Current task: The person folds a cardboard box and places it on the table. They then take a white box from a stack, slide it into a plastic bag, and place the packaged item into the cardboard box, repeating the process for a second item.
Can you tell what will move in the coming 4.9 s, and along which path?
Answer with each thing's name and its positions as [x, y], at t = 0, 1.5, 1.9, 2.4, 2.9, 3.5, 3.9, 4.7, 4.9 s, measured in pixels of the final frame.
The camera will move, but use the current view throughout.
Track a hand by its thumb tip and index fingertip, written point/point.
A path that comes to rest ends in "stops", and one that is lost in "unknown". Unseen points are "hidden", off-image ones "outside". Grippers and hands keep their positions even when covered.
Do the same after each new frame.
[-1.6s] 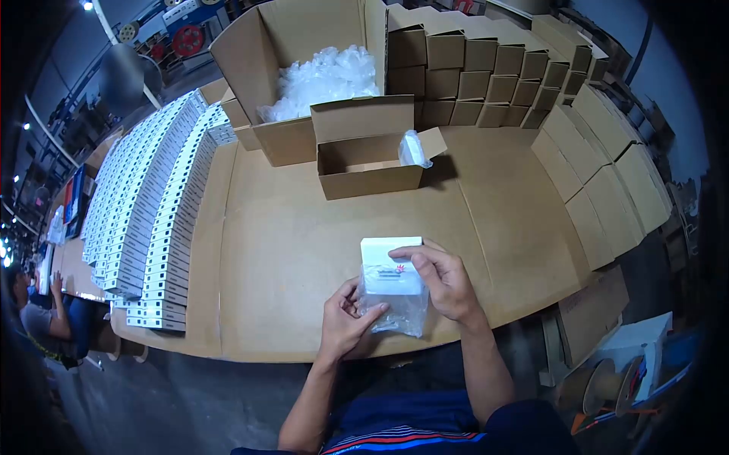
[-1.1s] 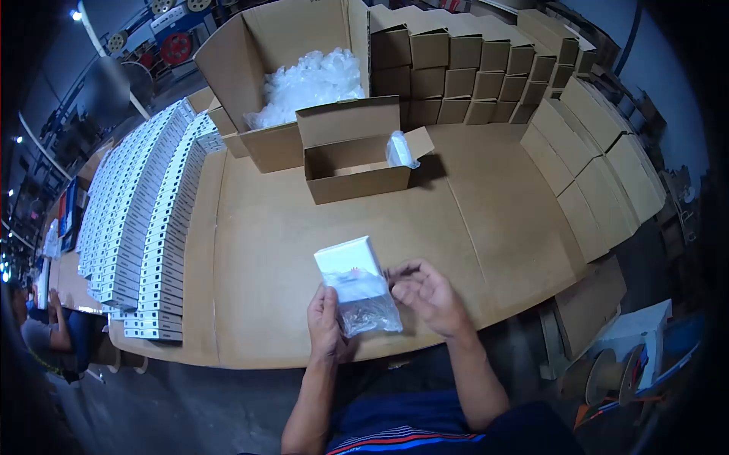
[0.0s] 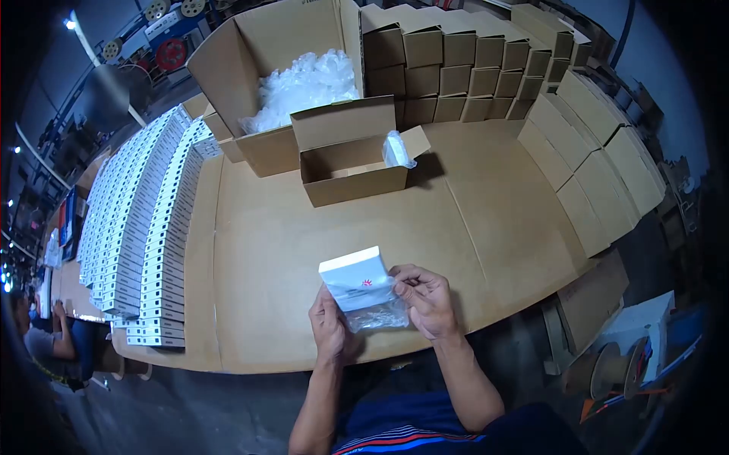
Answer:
small white box with logo: [358, 280] [398, 270] [363, 259] [382, 247] [394, 269] [382, 267] [367, 287] [360, 297] [356, 299]
clear plastic bag: [372, 309] [380, 323] [389, 321] [384, 316] [375, 307] [373, 302] [369, 308] stops
left hand: [323, 289]/[340, 276] [349, 304]/[372, 311] [360, 305]/[376, 304] [346, 307]/[369, 298] [336, 290]/[344, 270] [369, 309]/[364, 290] [337, 299]/[354, 290] [326, 303]/[334, 275] [322, 302]/[334, 272]
right hand: [397, 285]/[393, 279] [416, 264]/[419, 243] [405, 269]/[396, 239] [396, 264]/[391, 258] [399, 309]/[405, 291] [392, 284]/[394, 273] [385, 292]/[393, 274] [387, 300]/[388, 293] [386, 309]/[387, 300]

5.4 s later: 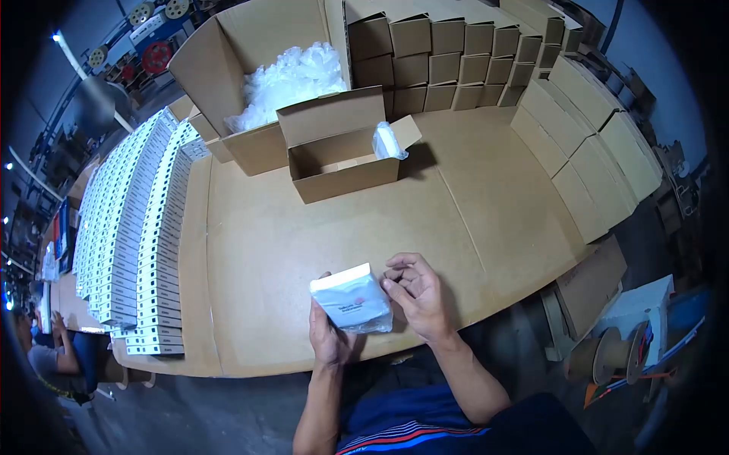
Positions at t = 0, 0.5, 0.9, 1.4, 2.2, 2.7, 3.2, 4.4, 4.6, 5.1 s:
small white box with logo: [350, 298] [358, 307] [360, 300] [367, 294] [369, 293] [366, 285] [361, 239] [379, 144] stops
clear plastic bag: [359, 311] [352, 294] [354, 298] [362, 291] [361, 287] [363, 287] [358, 242] [377, 145] stops
left hand: [314, 300]/[328, 275] [314, 291]/[331, 273] [320, 300]/[338, 273] [349, 299]/[349, 278] [327, 281]/[334, 276] [358, 293]/[357, 277] [339, 250]/[332, 226] [320, 221]/[306, 174] [249, 210]/[242, 189] [190, 148]/[185, 134]
right hand: [384, 284]/[387, 261] [379, 281]/[371, 275] [373, 293]/[373, 287] [379, 279]/[382, 260] [380, 298]/[374, 280] [380, 292]/[379, 272] [380, 245]/[385, 231] [378, 157]/[384, 146] [362, 163]/[372, 130] [192, 153]/[176, 127]

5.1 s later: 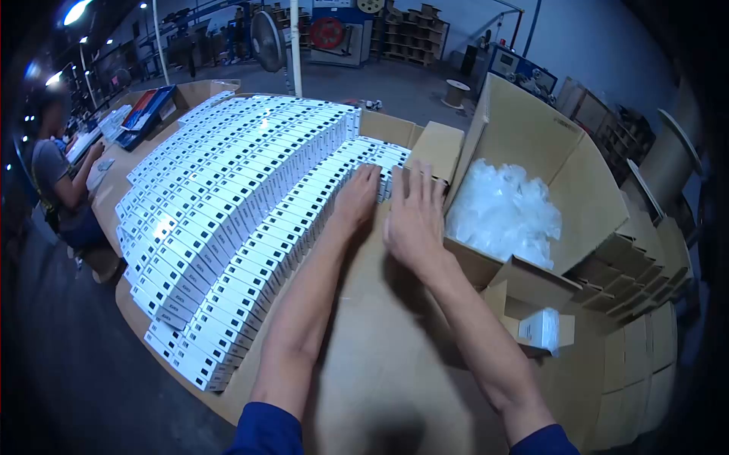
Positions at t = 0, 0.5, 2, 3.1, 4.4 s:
small white box with logo: hidden [370, 179] [604, 248] [513, 445] [531, 444]
clear plastic bag: hidden hidden [581, 248] outside [494, 448]
left hand: [373, 186]/[378, 167] [362, 195]/[365, 186] [555, 183]/[552, 181] outside/[514, 454] outside/[489, 448]
right hand: [396, 216]/[401, 171] [401, 219]/[400, 172] [595, 260]/[586, 262] outside/[496, 454] [525, 454]/[529, 441]

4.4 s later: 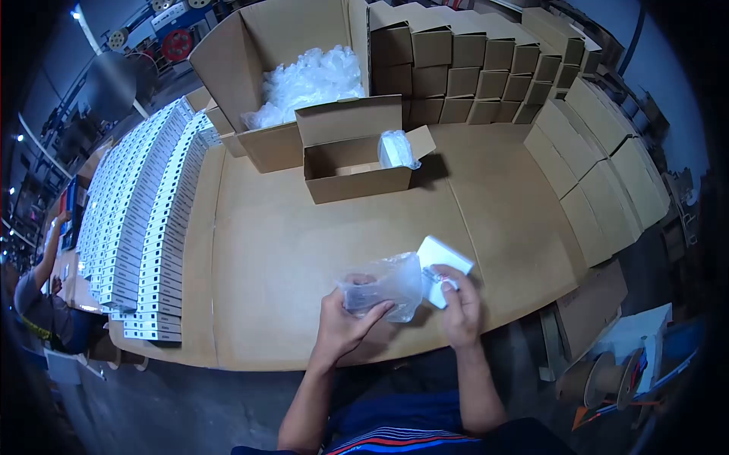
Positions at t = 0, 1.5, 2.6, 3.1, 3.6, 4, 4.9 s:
small white box with logo: [442, 271] [373, 279] [378, 296] [385, 301] [387, 298] [387, 288] [380, 289]
clear plastic bag: [383, 287] [379, 312] [376, 286] [383, 293] [383, 293] [379, 286] [373, 282]
left hand: [389, 304]/[376, 288] [348, 295]/[364, 287] [341, 287]/[348, 266] [371, 301]/[360, 274] [358, 290]/[368, 288] [367, 292]/[364, 270] [345, 276]/[355, 282]
right hand: [442, 285]/[435, 268] [403, 273]/[402, 248] [417, 281]/[405, 261] [410, 275]/[404, 272] [388, 304]/[388, 277] [398, 298]/[395, 282] [389, 305]/[385, 285]

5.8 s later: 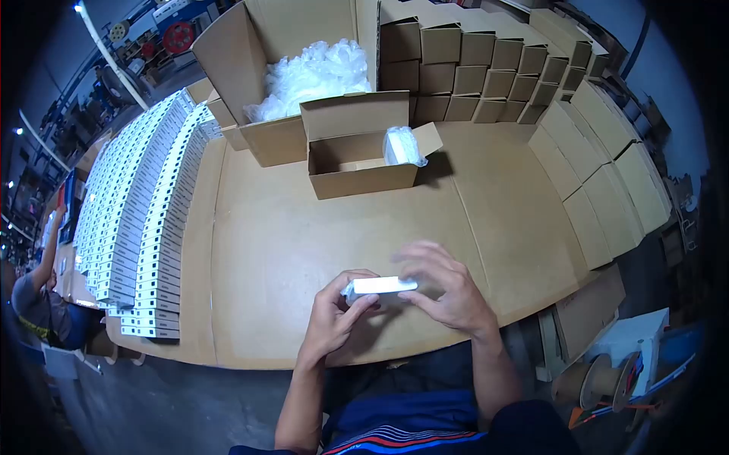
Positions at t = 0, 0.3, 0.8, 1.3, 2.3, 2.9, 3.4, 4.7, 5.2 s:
small white box with logo: [383, 286] [369, 264] [389, 130] [388, 145] stops
clear plastic bag: [377, 288] [365, 266] [386, 126] [385, 144] stops
small white box with logo: hidden hidden hidden hidden hidden [207, 128] [186, 133] [321, 29] [366, 112]
clear plastic bag: hidden hidden hidden hidden hidden hidden hidden [291, 45] [312, 144]
left hand: [373, 296]/[375, 282] [362, 270]/[361, 251] [331, 212]/[318, 170] [332, 214]/[316, 172] [202, 137]/[197, 121] [203, 138]/[202, 129] [192, 159]/[180, 156] [272, 30]/[276, 31] [294, 133]/[307, 136]
right hand: [402, 296]/[405, 276] [397, 273]/[393, 259] [393, 144]/[401, 133] [385, 155]/[393, 152] [204, 145]/[193, 119] [219, 129]/[210, 108] [189, 141]/[183, 138] [310, 34]/[313, 41] [353, 131]/[358, 156]

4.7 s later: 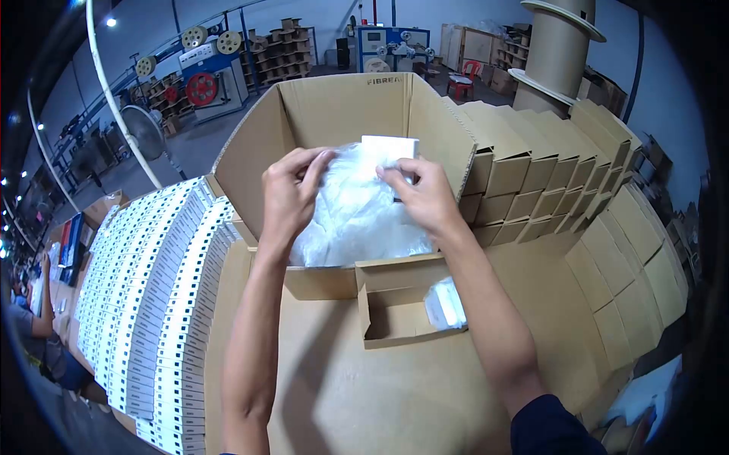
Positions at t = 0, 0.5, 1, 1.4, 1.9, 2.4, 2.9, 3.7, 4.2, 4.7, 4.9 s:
small white box with logo: [390, 163] [466, 334] [448, 443] [463, 446] [469, 444] [466, 450] [478, 442] outside outside [423, 443] [431, 446]
clear plastic bag: [351, 182] [400, 365] [429, 451] outside outside outside [436, 444] outside outside outside outside
left hand: [326, 156]/[329, 153] [379, 355]/[389, 348] [391, 435]/[409, 436] [394, 450]/[409, 451] outside outside outside/[423, 439] outside outside outside/[411, 443] outside/[413, 441]
right hand: [378, 172]/[378, 177] [454, 365]/[446, 370] outside outside outside/[457, 454] outside outside/[462, 452] outside outside [469, 447]/[466, 430] [463, 442]/[461, 438]

